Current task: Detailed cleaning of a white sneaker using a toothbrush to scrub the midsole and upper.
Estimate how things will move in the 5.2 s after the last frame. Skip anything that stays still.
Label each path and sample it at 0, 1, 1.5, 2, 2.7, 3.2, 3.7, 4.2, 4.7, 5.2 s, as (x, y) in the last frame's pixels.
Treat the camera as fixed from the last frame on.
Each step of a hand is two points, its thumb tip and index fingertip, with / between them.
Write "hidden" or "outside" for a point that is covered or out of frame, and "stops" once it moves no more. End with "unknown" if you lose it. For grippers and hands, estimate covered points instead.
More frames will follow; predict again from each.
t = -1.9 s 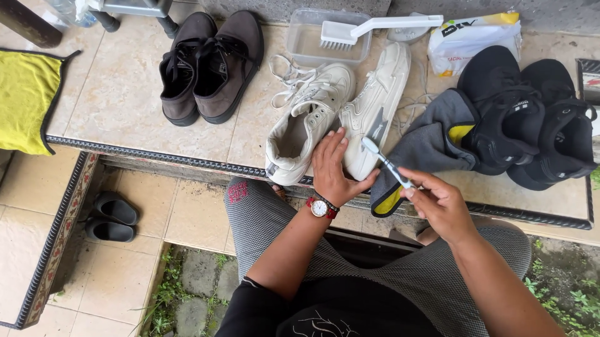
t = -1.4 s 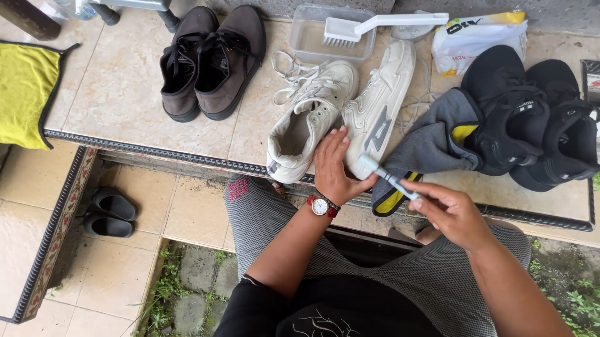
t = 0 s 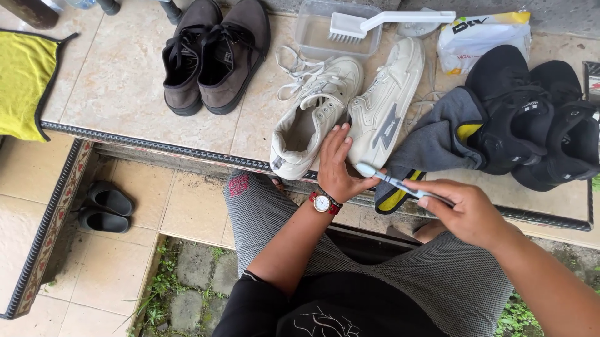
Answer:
blue and white toothbrush: (401, 185) (412, 169) (410, 177) (403, 188) (411, 177) (403, 182) (403, 180) (399, 187) (392, 192) (399, 181)
right hand: (422, 202)/(408, 182) (434, 190)/(423, 168) (434, 201)/(422, 178) (427, 206)/(414, 187) (432, 199)/(423, 177) (424, 203)/(414, 182) (424, 204)/(415, 182) (418, 205)/(408, 185) (411, 209)/(399, 190) (416, 199)/(408, 179)

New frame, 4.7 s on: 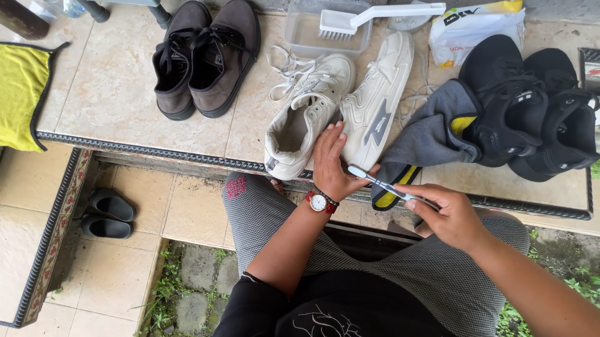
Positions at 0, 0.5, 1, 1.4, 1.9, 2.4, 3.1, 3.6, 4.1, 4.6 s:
blue and white toothbrush: (389, 189) (396, 178) (382, 193) (387, 190) (384, 189) (376, 192) (382, 192) (384, 183) (386, 180) (398, 165)
right hand: (408, 205)/(396, 186) (413, 196)/(404, 176) (398, 209)/(388, 189) (404, 213)/(398, 193) (398, 211)/(394, 191) (389, 212)/(385, 192) (397, 218)/(394, 197) (399, 213)/(398, 192) (401, 206)/(398, 185) (408, 192)/(405, 170)

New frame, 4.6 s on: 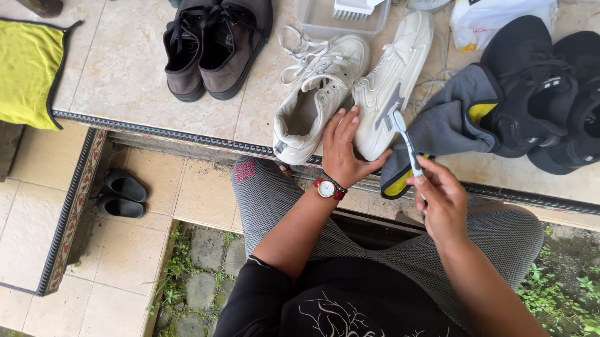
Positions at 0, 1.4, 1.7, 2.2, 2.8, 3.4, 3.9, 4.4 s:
blue and white toothbrush: (411, 153) (436, 77) (422, 108) (421, 96) (431, 81) (431, 61) (431, 71) (426, 91)
left hand: (390, 147)/(359, 117) (390, 148)/(361, 117) (389, 146)/(370, 115) (391, 149)/(370, 118) stops
right hand: (421, 180)/(418, 158) (438, 109)/(444, 85) (429, 142)/(434, 113) (426, 131)/(429, 100) (432, 117)/(438, 84) (435, 96)/(441, 62) (436, 104)/(441, 74) (434, 125)/(437, 95)

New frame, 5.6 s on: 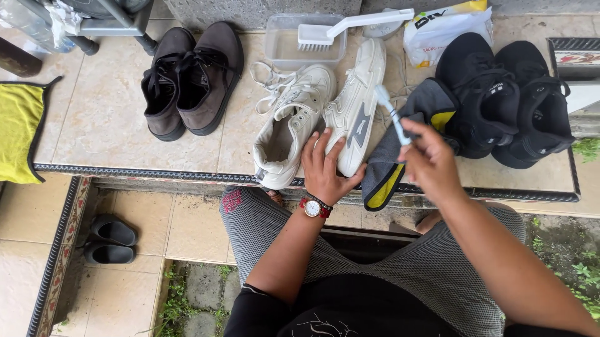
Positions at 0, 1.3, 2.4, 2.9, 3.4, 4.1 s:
blue and white toothbrush: (396, 120) (392, 0) (384, 27) (382, 15) (387, 34) (410, 42)
grey and yellow cloth: (403, 140) (389, 114) (386, 119) (386, 114) (382, 119) (384, 120)
right hand: (408, 148)/(407, 120) (375, 37)/(387, 35) (375, 55)/(378, 52) (377, 39)/(376, 38) (378, 59)/(383, 61) (390, 81)/(397, 88)

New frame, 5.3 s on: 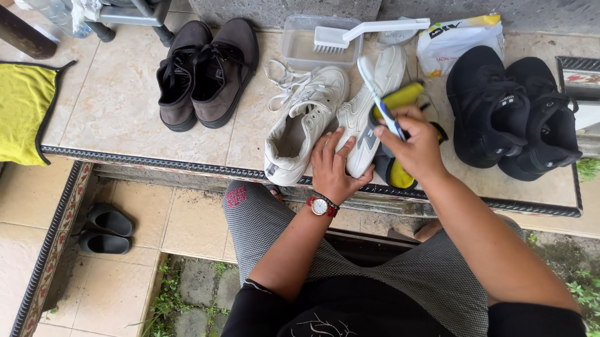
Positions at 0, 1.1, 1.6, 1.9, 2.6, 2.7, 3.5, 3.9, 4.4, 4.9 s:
blue and white toothbrush: (380, 101) (352, 149) (364, 123) (383, 132) (417, 135) (420, 133) (450, 145) (466, 148) (458, 140) (459, 107)
white sneaker without laces: (369, 110) (375, 104) (365, 112) (368, 112) (377, 113) (378, 113) (387, 117) (394, 117) (388, 123) (382, 132)
grey and yellow cloth: (403, 133) (395, 144) (397, 146) (403, 149) (411, 151) (412, 151) (424, 157) (426, 158) (414, 171) (421, 161)
left hand: (371, 161)/(353, 139) (370, 163)/(345, 141) (354, 166)/(338, 133) (366, 164)/(344, 131) (384, 167)/(366, 145) (385, 167)/(367, 146) (404, 154)/(385, 144) (416, 135)/(396, 127) (400, 141)/(386, 127) (391, 169)/(387, 151)
right hand: (376, 131)/(379, 122) (358, 170)/(361, 164) (370, 147)/(380, 135) (371, 156)/(380, 155) (392, 157)/(397, 152) (395, 156)/(398, 154) (407, 167)/(419, 170) (416, 166)/(431, 174) (417, 167)/(432, 164) (431, 134)/(435, 138)

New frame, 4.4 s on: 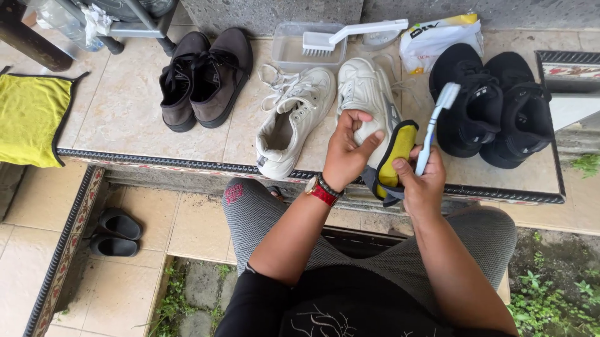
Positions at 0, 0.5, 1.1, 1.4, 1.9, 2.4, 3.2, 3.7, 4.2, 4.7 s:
blue and white toothbrush: (432, 129) (434, 100) (385, 102) (444, 74) (414, 54) (456, 41) (443, 56) (429, 94) (479, 86) (471, 84)
white sneaker without laces: (367, 115) (362, 124) (352, 120) (370, 129) (362, 142) (367, 142) (362, 135) (350, 127) (347, 118) (347, 118)
grey and yellow cloth: (394, 160) (402, 153) (398, 153) (395, 157) (399, 108) (415, 110) (407, 105) (401, 114) (415, 121) (404, 130)
left hand: (377, 132)/(365, 119) (372, 159)/(367, 142) (370, 168)/(344, 161) (361, 184)/(346, 185) (369, 190)/(359, 199) (368, 192)/(364, 197) (364, 188)/(358, 193) (344, 174)/(332, 178) (338, 156)/(318, 132) (288, 154)/(274, 159)
right hand: (396, 156)/(411, 153) (410, 126)/(414, 130) (371, 123)/(377, 118) (417, 91)/(423, 93) (394, 89)/(404, 84) (425, 64)/(437, 65) (413, 81)/(421, 86) (400, 120)/(411, 122) (436, 122)/(449, 118) (421, 109)/(432, 96)

